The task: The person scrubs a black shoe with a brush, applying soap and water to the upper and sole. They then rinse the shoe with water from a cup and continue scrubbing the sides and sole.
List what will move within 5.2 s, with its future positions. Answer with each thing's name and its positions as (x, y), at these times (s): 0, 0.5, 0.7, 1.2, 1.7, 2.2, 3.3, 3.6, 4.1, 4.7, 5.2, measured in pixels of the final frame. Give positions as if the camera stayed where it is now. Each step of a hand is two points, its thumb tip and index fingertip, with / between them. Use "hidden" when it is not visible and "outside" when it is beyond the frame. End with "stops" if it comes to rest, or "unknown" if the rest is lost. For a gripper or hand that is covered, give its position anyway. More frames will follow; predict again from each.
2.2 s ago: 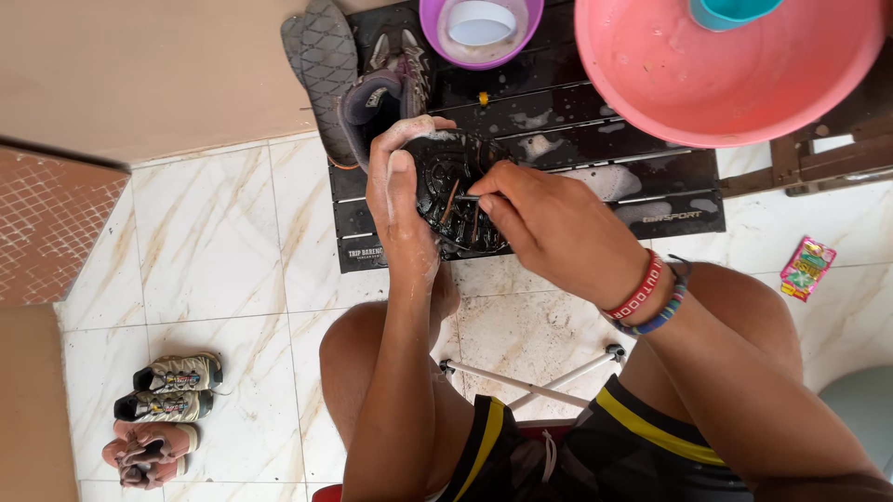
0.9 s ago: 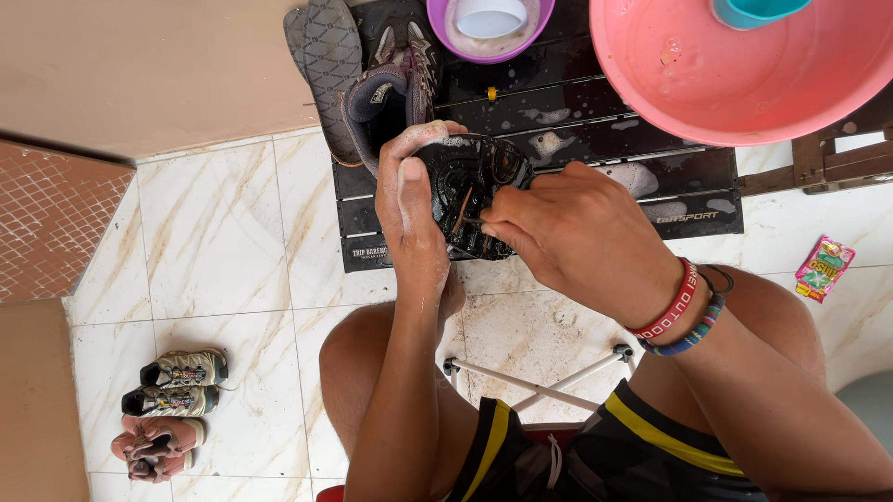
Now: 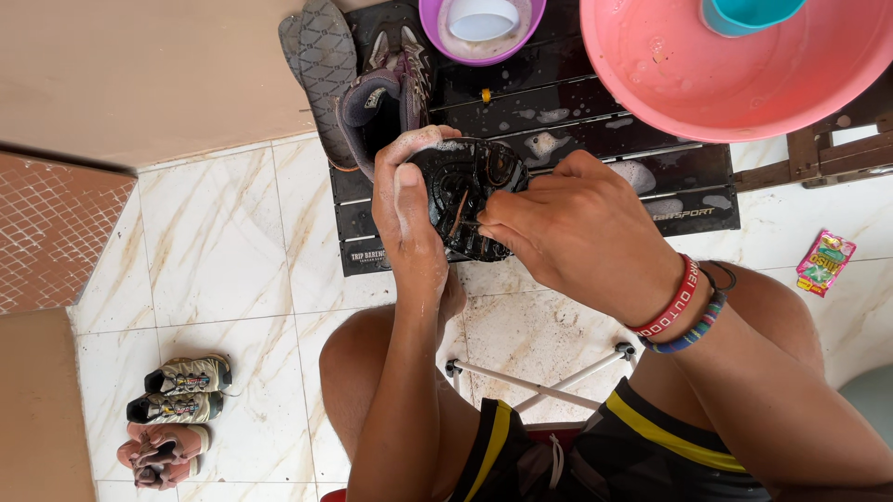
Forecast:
thin cleaning stick: (472, 223) (470, 229) (474, 232) (485, 236) (475, 230) (471, 228) (469, 249) stops
left hand: (406, 169)/(435, 144) (406, 170)/(435, 146) (402, 174)/(433, 147) (392, 180)/(436, 151) (394, 181)/(439, 155) (395, 180)/(441, 152) (399, 187)/(448, 153) stops
right hand: (486, 221)/(507, 229) (483, 227)/(502, 232) (492, 227)/(511, 240) (496, 236)/(517, 241) (486, 235)/(511, 237) (483, 228)/(505, 233) (483, 250)/(509, 268) (478, 251)/(502, 267) (476, 251)/(486, 249) (486, 252)/(502, 272) (477, 252)/(490, 257)

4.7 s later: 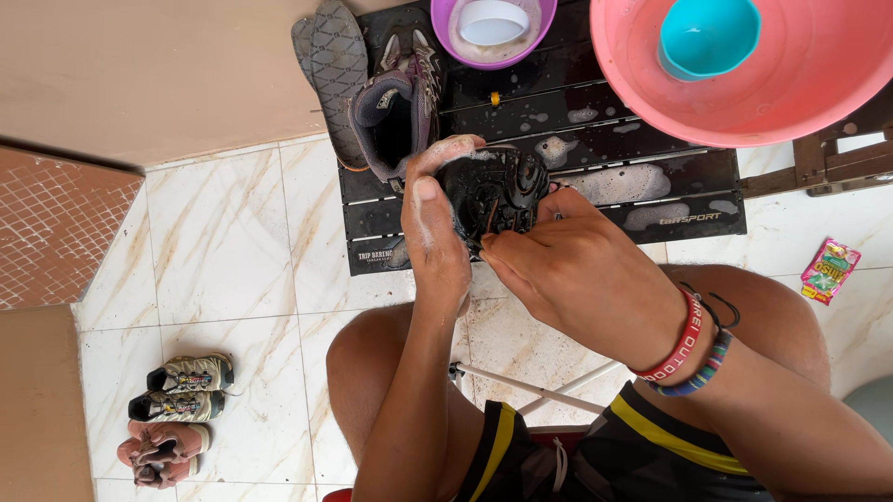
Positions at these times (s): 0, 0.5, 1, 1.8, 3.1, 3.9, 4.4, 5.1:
thin cleaning stick: (477, 247) (477, 245) (476, 240) (482, 244) (487, 223) (484, 230) (478, 238) (475, 235)
left hand: (422, 187)/(467, 155) (417, 188)/(461, 154) (417, 183)/(461, 151) (404, 179)/(448, 150) (407, 181)/(451, 150) (409, 183)/(455, 158) (401, 184)/(446, 160) (399, 181)/(447, 157)
right hand: (497, 251)/(512, 271) (488, 251)/(500, 256) (487, 247)/(499, 248) (495, 251)/(505, 249) (500, 228)/(512, 234) (496, 233)/(508, 239) (490, 239)/(503, 251) (485, 238)/(500, 250)

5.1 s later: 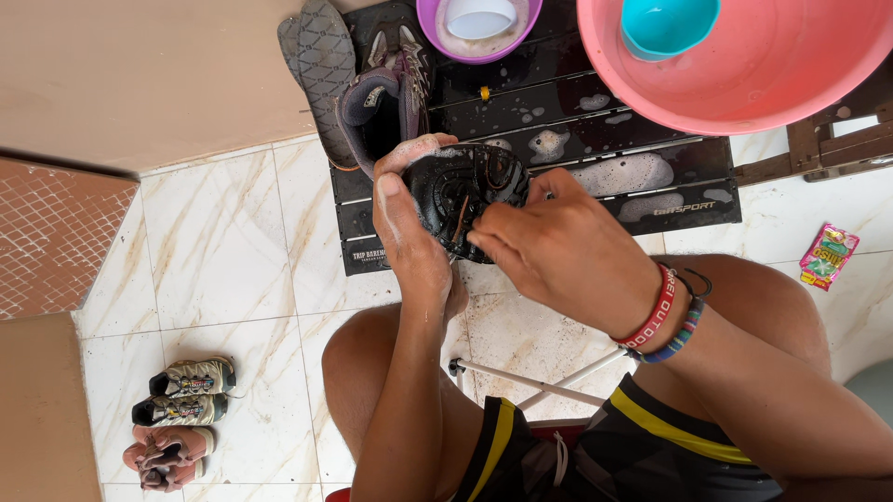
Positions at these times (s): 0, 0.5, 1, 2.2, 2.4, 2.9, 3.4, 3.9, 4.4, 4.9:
thin cleaning stick: (466, 233) (480, 198) (474, 229) (476, 236) (474, 235) (476, 231) (473, 235) (477, 237) (482, 242) (473, 236)
right hand: (476, 235)/(492, 246) (492, 208)/(501, 210) (489, 231)/(501, 240) (507, 222)/(514, 247) (482, 237)/(510, 240) (485, 236)/(513, 236) (483, 236)/(510, 247) (487, 236)/(505, 244) (493, 239)/(508, 246) (487, 235)/(504, 240)

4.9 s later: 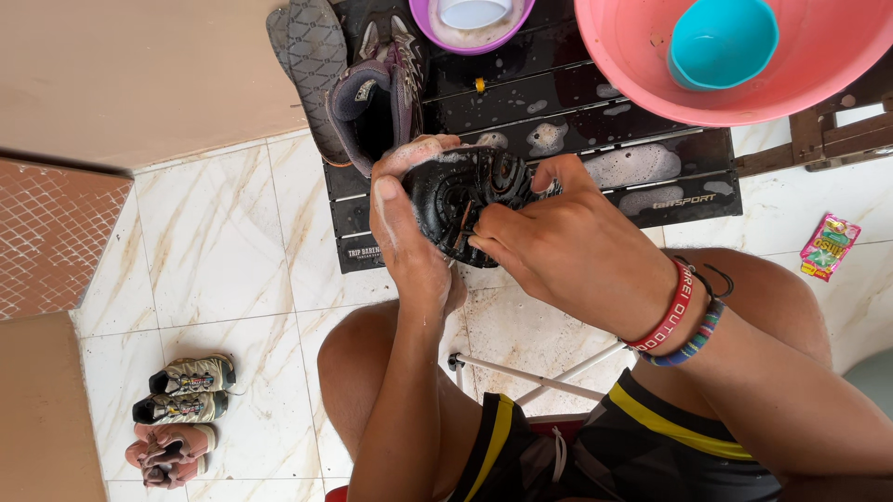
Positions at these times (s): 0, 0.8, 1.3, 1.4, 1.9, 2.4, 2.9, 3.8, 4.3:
left hand: (382, 185)/(433, 160) (380, 178)/(430, 157) (367, 173)/(420, 155) (370, 173)/(422, 153) (366, 172)/(417, 151) (367, 173)/(418, 154) (369, 172)/(423, 151) (373, 178)/(431, 153) (373, 177)/(432, 152)
right hand: (481, 233)/(498, 239) (482, 235)/(503, 239) (485, 235)/(504, 243) (475, 235)/(501, 238) (475, 247)/(500, 248) (475, 240)/(500, 248) (479, 238)/(497, 243) (490, 234)/(511, 254) (487, 239)/(505, 257)

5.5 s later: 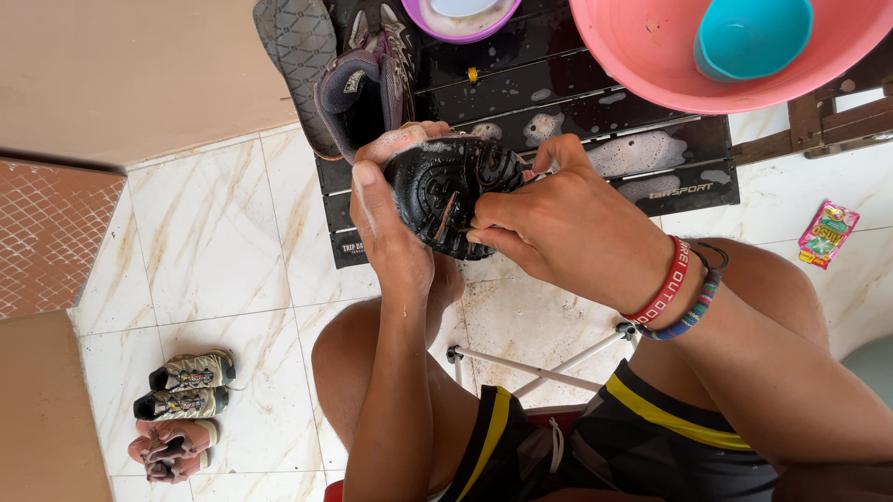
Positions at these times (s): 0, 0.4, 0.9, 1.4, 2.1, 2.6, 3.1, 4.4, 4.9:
left hand: (361, 170)/(416, 148) (360, 172)/(415, 149) (361, 172)/(420, 150) (356, 171)/(412, 151) (351, 169)/(409, 145) (345, 171)/(404, 145) (343, 173)/(403, 144) (343, 175)/(401, 146) (342, 177)/(396, 148)

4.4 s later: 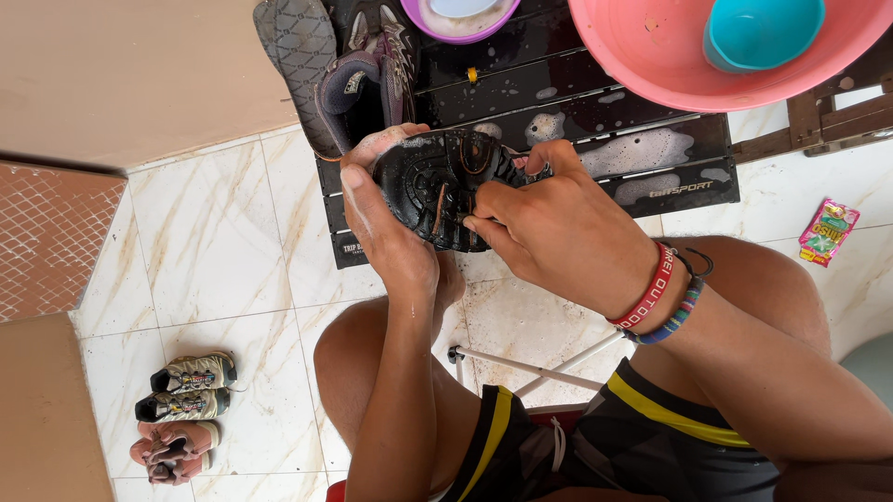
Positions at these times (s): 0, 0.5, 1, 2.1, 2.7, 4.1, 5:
thin cleaning stick: (463, 216) (466, 227) (459, 215) (477, 204) (467, 221) (463, 215) (478, 225)
left hand: (345, 175)/(402, 145) (343, 176)/(397, 147) (339, 176)/(398, 143) (362, 162)/(412, 139) (357, 151)/(418, 130) stops
right hand: (476, 216)/(499, 225) (480, 230)/(501, 235) (468, 218)/(491, 219) (517, 208)/(490, 221) (490, 213)/(485, 228) (489, 212)/(476, 215) (496, 227)/(496, 224)

